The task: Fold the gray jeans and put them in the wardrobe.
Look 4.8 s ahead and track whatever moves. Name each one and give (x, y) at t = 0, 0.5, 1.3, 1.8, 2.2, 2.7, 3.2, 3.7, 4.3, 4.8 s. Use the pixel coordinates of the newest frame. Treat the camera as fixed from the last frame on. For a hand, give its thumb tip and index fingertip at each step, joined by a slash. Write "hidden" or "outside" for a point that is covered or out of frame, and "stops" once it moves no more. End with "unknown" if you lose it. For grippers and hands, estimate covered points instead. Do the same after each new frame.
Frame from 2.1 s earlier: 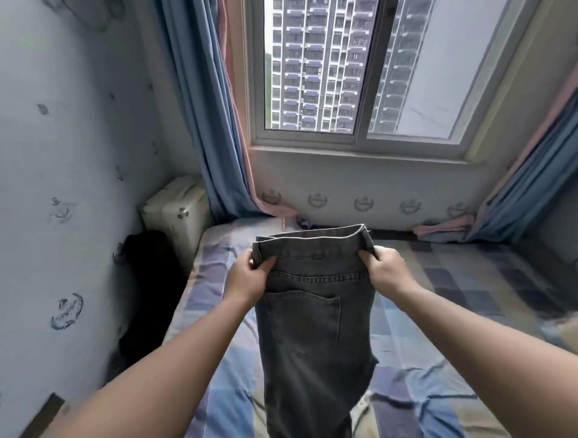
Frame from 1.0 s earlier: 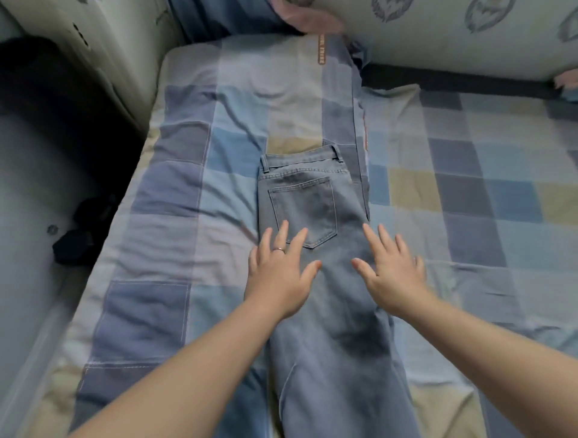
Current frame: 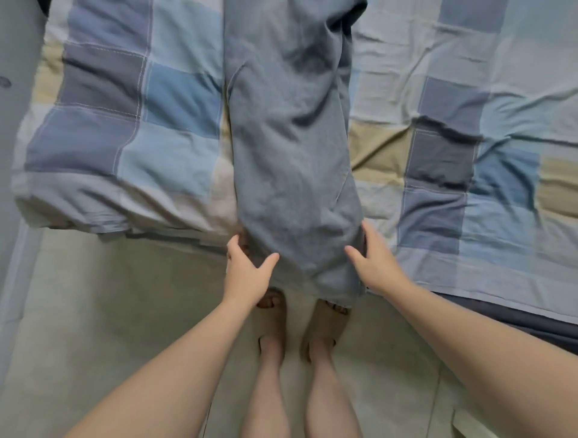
gray jeans: (294, 144) (296, 172) (298, 153) (289, 204) (288, 257) (295, 186) (304, 192) (304, 201) (300, 187) (298, 164)
left hand: (276, 254)/(237, 234) (293, 283)/(282, 273) (194, 374)/(204, 375) outside outside outside (143, 60)/(154, 79) outside (265, 143)/(248, 123) (264, 219)/(228, 218)
right hand: (345, 246)/(357, 221) (332, 274)/(337, 265) (353, 382)/(357, 376) outside outside outside (399, 62)/(394, 67) outside (336, 129)/(348, 117) (320, 207)/(340, 216)

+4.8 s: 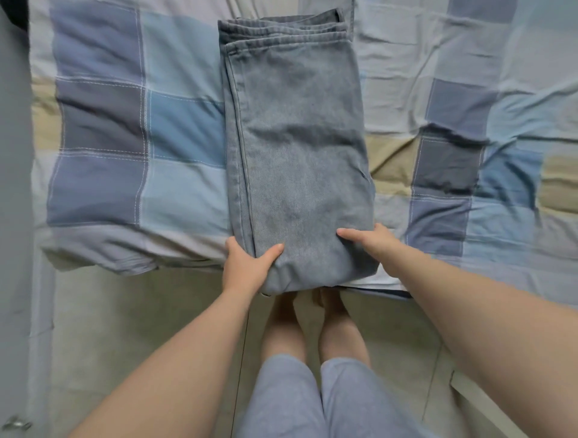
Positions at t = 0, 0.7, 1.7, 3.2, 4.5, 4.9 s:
gray jeans: (300, 155) (310, 228) (314, 143) (300, 230) hidden hidden
left hand: (282, 246)/(245, 244) (277, 318)/(258, 322) (243, 76)/(239, 83) (267, 237)/(260, 256) unknown
right hand: (335, 230)/(353, 230) (366, 309)/(375, 302) (366, 60)/(376, 48) (338, 231)/(332, 247) unknown

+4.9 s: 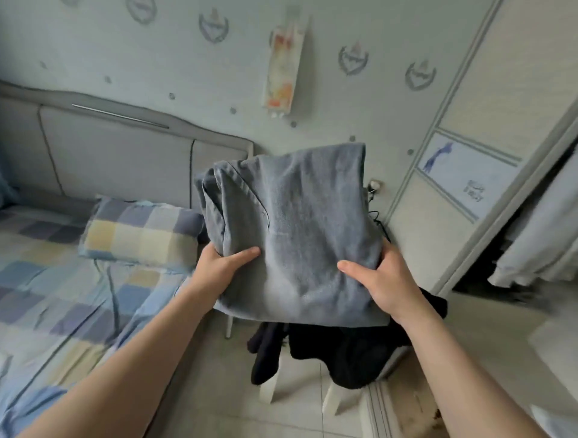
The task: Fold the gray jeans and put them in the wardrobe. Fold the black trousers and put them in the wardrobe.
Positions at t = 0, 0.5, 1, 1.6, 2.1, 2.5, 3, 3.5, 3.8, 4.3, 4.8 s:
gray jeans: (294, 237) (510, 180) outside outside outside outside outside outside stops
left hand: (258, 252)/(249, 239) (468, 181)/(453, 167) outside outside outside outside outside outside (559, 424)/(567, 423) (527, 368)/(535, 360) (427, 337)/(433, 329)
right hand: (338, 263)/(347, 232) (554, 220)/outside outside outside outside outside outside outside outside (563, 399)/outside (472, 360)/(482, 348)

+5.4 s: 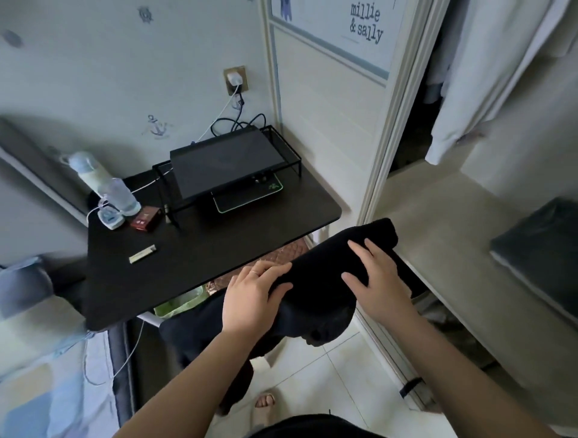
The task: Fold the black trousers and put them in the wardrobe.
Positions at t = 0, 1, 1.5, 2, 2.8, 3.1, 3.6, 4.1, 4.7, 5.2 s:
black trousers: (307, 294) (296, 289) (186, 335) outside hidden hidden hidden outside hidden hidden
left hand: (286, 282)/(286, 267) (254, 247)/(253, 251) (6, 301)/outside outside unknown
right hand: (345, 273)/(350, 243) (333, 228)/(324, 227) (155, 246)/(150, 249) outside unknown

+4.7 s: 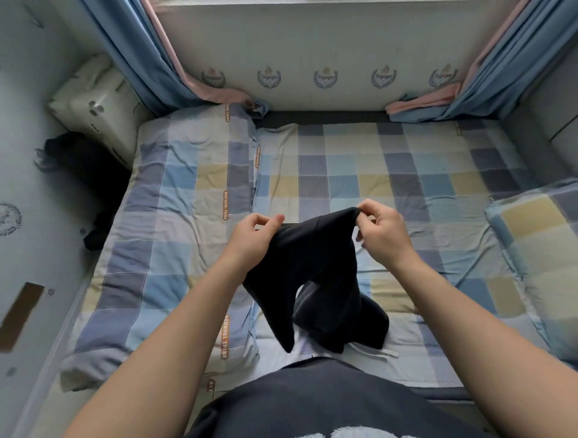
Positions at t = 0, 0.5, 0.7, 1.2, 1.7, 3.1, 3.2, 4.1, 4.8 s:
black trousers: (321, 275) (312, 246) (314, 238) (301, 270) (292, 252) (325, 301) (334, 297) (314, 307) (312, 199)
left hand: (278, 214)/(274, 229) (337, 254)/(313, 213) (320, 225)/(311, 206) (289, 219)/(287, 212) (262, 178)/(259, 174) (311, 253)/(309, 239) (315, 269)/(313, 253) (214, 293)/(222, 289) (201, 116)/(200, 113)
right hand: (358, 215)/(352, 223) (340, 156)/(332, 163) (332, 128)/(320, 131) (312, 281)/(323, 246) (330, 255)/(325, 262) (323, 239)/(332, 246) (321, 238)/(329, 242) (403, 273)/(389, 266) (411, 92)/(409, 82)

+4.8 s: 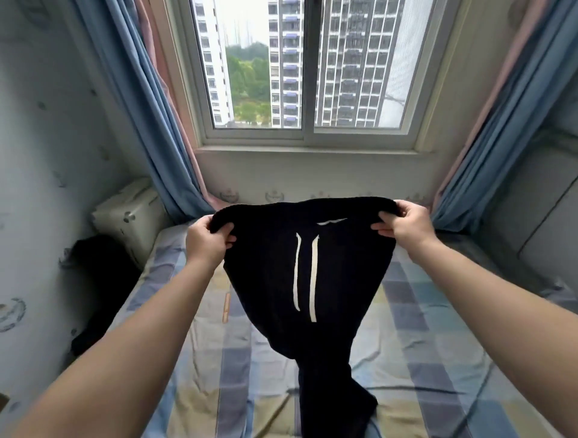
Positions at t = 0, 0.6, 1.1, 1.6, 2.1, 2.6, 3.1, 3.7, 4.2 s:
black trousers: (312, 294) (308, 113) (289, 72) (287, 33) (260, 45) (154, 54) hidden hidden (130, 388)
left hand: (228, 227)/(228, 224) outside outside outside outside outside unknown
right hand: (381, 216)/(379, 210) outside outside outside outside/(287, 11) outside unknown

